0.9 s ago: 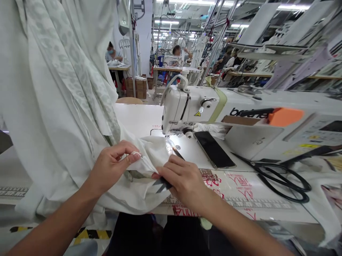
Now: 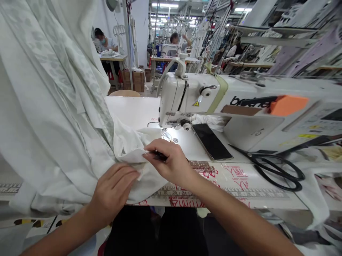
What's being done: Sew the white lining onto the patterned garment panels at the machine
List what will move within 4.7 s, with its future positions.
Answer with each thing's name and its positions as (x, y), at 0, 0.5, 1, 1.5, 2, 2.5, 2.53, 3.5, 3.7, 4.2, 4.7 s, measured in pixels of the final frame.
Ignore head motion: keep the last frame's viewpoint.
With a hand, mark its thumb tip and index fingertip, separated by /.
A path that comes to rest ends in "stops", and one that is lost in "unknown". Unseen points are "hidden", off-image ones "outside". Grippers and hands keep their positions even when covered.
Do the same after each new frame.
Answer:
white patterned garment with lining: (99, 142) (100, 142) (102, 134) (99, 126) (101, 124) (103, 124) (103, 124) (101, 126) (102, 126) (102, 128) (102, 129)
small black thread snips: (160, 156) (155, 158) (156, 165) (160, 159) (161, 161) (159, 170) (159, 170) (159, 164) (159, 164) (166, 166) (160, 172)
left hand: (131, 177)/(141, 175) (133, 166)/(146, 167) (138, 157)/(138, 160) (137, 151)/(136, 151) (143, 153)/(135, 153) (138, 155)/(134, 155) (138, 155)/(134, 156) (141, 157)/(134, 157) (141, 154)/(139, 155) (135, 150)/(141, 153) (132, 154)/(142, 156)
right hand: (147, 155)/(144, 155) (144, 157)/(144, 157) (154, 162)/(142, 159) (145, 160)/(146, 159) (151, 160)/(148, 158) (154, 160)/(147, 158) (154, 160)/(147, 158) (152, 162)/(146, 156) (153, 161)/(147, 158) (158, 160)/(152, 158) (154, 160)/(149, 159)

